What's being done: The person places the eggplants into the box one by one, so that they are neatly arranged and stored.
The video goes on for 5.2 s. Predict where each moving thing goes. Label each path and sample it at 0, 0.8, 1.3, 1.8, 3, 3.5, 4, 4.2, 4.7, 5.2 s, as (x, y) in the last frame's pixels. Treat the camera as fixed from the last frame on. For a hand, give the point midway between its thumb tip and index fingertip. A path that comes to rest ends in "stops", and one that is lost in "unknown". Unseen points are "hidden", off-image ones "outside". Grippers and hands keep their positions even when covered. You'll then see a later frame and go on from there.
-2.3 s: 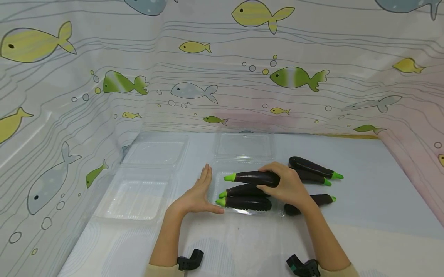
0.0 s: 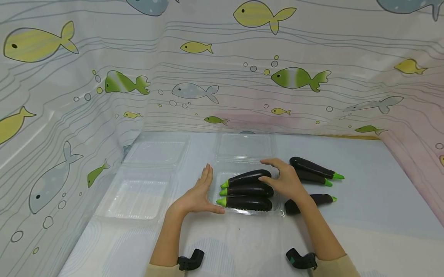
left hand: (213, 189) (213, 189) (213, 189) (213, 189) (213, 190) (210, 166) (210, 148) stops
right hand: (257, 172) (268, 158) (270, 154) (270, 151) (274, 147) (274, 147) (275, 146) (275, 147) (278, 138) (280, 139)

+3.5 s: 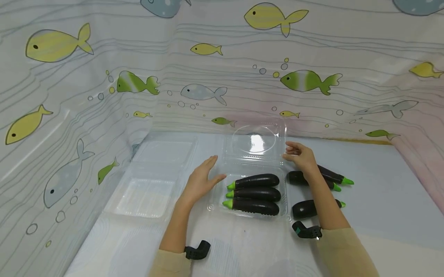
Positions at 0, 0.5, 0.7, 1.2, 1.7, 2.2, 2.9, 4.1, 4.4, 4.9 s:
clear plastic clamshell box: (254, 174) (254, 171) (254, 171) (254, 171) (254, 171) (254, 172) (254, 173) (253, 182) (252, 185) (252, 187)
left hand: (217, 167) (217, 149) (219, 149) (218, 150) (218, 151) (213, 135) (213, 138) (208, 157) (206, 171) (207, 201)
right hand: (282, 150) (283, 148) (283, 149) (286, 141) (288, 142) (288, 145) (291, 142) (296, 169) (295, 183) (290, 212)

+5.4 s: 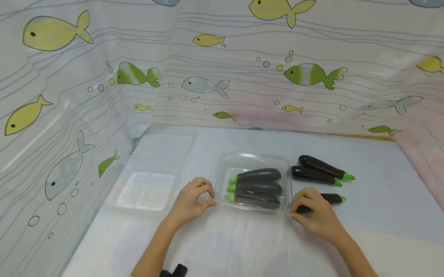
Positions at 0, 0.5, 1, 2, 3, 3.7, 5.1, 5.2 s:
left hand: (210, 204) (209, 205) (208, 203) (206, 200) (181, 196) stops
right hand: (288, 218) (286, 220) (286, 221) (287, 220) (286, 192) (268, 204) (277, 188) (274, 189)

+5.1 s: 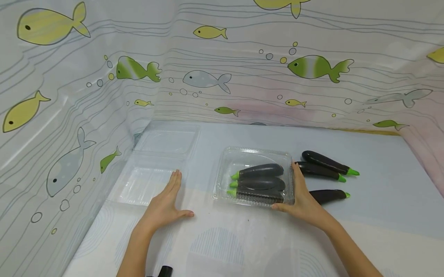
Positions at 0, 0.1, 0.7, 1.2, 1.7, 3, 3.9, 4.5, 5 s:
dark purple toy eggplant: (259, 171) (259, 171) (259, 171) (261, 176) (265, 197) (288, 229) (334, 231) (362, 225) (386, 220)
clear plastic clamshell box: (255, 178) (255, 178) (255, 178) (257, 182) (259, 207) (287, 244) (335, 245) (366, 236) (392, 232)
clear plastic clamshell box: (156, 166) (156, 166) (157, 166) (165, 166) (171, 167) (194, 165) (209, 163) (227, 162) (244, 164)
left hand: (182, 195) (182, 194) (183, 194) (191, 194) (196, 195) (225, 196) (241, 190) (262, 190) (282, 195)
right hand: (280, 185) (277, 186) (274, 190) (276, 200) (283, 224) (318, 263) (374, 270) (408, 266) (435, 261)

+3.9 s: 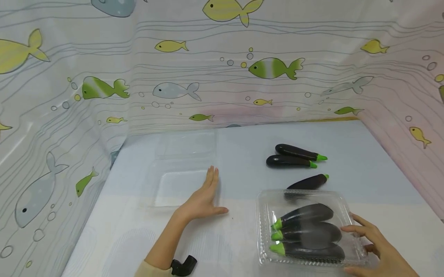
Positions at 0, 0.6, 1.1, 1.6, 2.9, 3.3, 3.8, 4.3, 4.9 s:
dark purple toy eggplant: (305, 215) (330, 206) (350, 199) (372, 195) (373, 160) (369, 159) (372, 162) stops
clear plastic clamshell box: (308, 229) (335, 216) (357, 209) (374, 202) (368, 159) stops
clear plastic clamshell box: (185, 168) (202, 165) (219, 165) (231, 165) (242, 165) stops
left hand: (218, 190) (238, 187) (257, 190) (271, 189) (288, 187) (263, 190) (225, 189) (208, 193) (210, 190)
right hand: (340, 244) (369, 236) (391, 228) (405, 220) (384, 177) (367, 172) (314, 184) (306, 183) (306, 189)

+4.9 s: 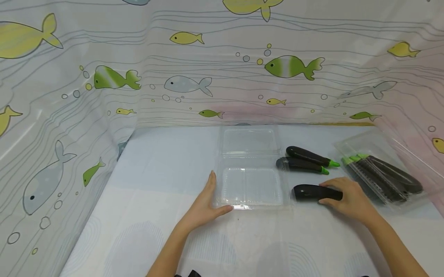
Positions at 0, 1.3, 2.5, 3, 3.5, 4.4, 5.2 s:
dark purple toy eggplant: (318, 193) (306, 171) (249, 187) (251, 197) stops
right hand: (318, 195) (308, 176) (248, 191) (249, 197) (257, 189) (293, 176) (301, 169)

